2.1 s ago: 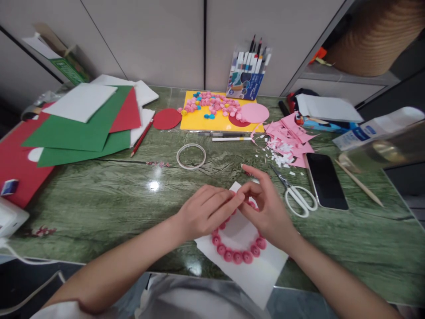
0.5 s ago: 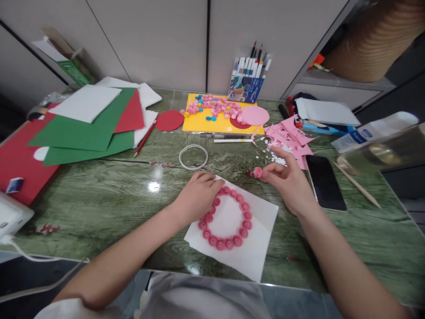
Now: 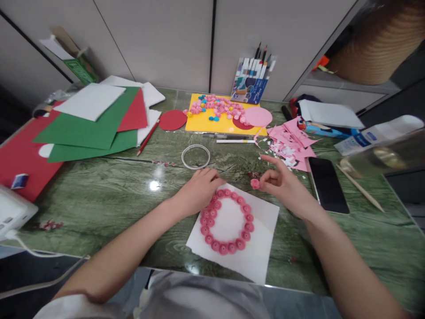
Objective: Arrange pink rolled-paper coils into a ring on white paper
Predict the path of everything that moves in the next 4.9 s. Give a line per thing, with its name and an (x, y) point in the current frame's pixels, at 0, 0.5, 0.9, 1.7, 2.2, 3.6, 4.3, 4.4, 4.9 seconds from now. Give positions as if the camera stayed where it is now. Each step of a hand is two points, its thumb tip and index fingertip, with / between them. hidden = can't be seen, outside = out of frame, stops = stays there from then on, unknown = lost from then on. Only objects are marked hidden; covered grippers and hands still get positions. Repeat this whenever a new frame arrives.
white paper with ring of pink coils: (232, 229) (239, 240) stops
pink rolled-paper coil: (255, 183) (246, 205) (240, 213) hidden hidden (220, 247) stops
left hand: (214, 187)/(226, 183) (217, 192)/(224, 191) (219, 200)/(220, 203) (208, 207)/(206, 211) (202, 269)/(219, 253) (211, 270)/(223, 249) (214, 272)/(224, 249) (213, 270)/(225, 249) (207, 216)/(210, 196)
right hand: (257, 183)/(261, 158) (243, 203)/(240, 172) (241, 214)/(229, 181) (233, 247)/(216, 202) (229, 244)/(215, 202) (238, 216)/(239, 175) (263, 182)/(271, 150) (263, 181)/(271, 150) (260, 181)/(267, 151)

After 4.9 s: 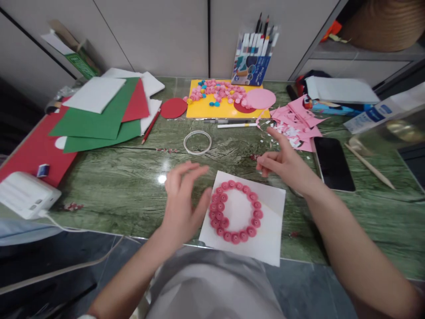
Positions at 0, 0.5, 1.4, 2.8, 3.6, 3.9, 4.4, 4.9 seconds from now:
left hand: (208, 191)/(209, 173) (202, 118)/(202, 119) (224, 93)/(225, 91) (230, 173)/(226, 167) (229, 176)/(222, 167) (230, 177)/(223, 168) (230, 176)/(223, 169) (228, 173)/(223, 167)
right hand: (259, 159)/(267, 130) (262, 155)/(271, 128) (263, 155)/(270, 128) (237, 177)/(237, 155) (237, 180)/(230, 175) stops

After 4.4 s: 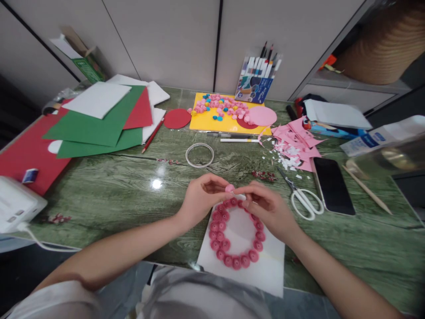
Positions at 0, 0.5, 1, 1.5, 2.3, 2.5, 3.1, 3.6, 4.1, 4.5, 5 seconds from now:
light pink rolled-paper coil: (230, 189) (231, 188) (231, 189) (231, 188) (231, 189) (231, 189) (231, 190) (230, 194) (231, 195) (234, 204) (238, 212)
left hand: (235, 196)/(227, 187) (233, 193)/(228, 185) (231, 189)/(227, 184) (232, 191)/(227, 184) (233, 192)/(228, 186) (233, 192)/(227, 185) (234, 195)/(229, 186) (236, 195)/(231, 185) (234, 197)/(231, 183) (238, 207)/(238, 186) (241, 219)/(240, 182)
right hand: (243, 201)/(233, 194) (243, 203)/(235, 194) (241, 203)/(235, 199) (242, 203)/(235, 195) (243, 203)/(235, 194) (243, 202)/(234, 195) (246, 203)/(233, 195) (247, 205)/(232, 196) (249, 195)/(245, 182) (235, 203)/(238, 206) (235, 214)/(240, 212)

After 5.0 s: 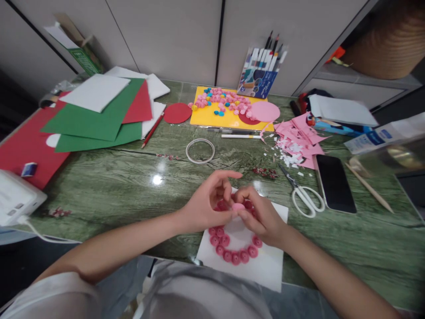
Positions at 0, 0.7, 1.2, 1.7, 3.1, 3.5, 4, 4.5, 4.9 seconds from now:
light pink rolled-paper coil: (238, 208) (234, 197) (234, 193) (236, 194) (233, 198) (235, 193) (234, 193) stops
left hand: (242, 216)/(241, 178) (238, 201)/(236, 173) (235, 193)/(233, 172) (235, 194)/(234, 174) (238, 200)/(238, 188) (237, 198)/(240, 188) (236, 197)/(238, 186) (237, 197)/(237, 189) (237, 197)/(238, 190)
right hand: (236, 210)/(240, 208) (239, 193)/(240, 201) (240, 192)/(239, 199) (238, 194)/(240, 198) (236, 198)/(237, 204) (239, 194)/(240, 199) (241, 198)/(239, 194) (240, 198)/(235, 195) (240, 199)/(236, 197)

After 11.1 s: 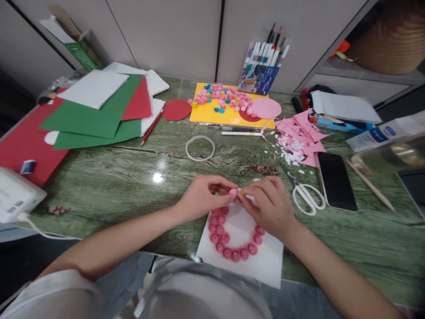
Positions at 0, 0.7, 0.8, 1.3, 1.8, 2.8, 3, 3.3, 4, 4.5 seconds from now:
right hand: (242, 196)/(242, 196) (249, 194)/(263, 199) (249, 194)/(264, 199) (250, 194)/(264, 199) (248, 195)/(261, 199) (247, 197)/(258, 202) (246, 197)/(258, 202) (247, 197)/(257, 201) (246, 197)/(256, 201) (240, 196)/(248, 199)

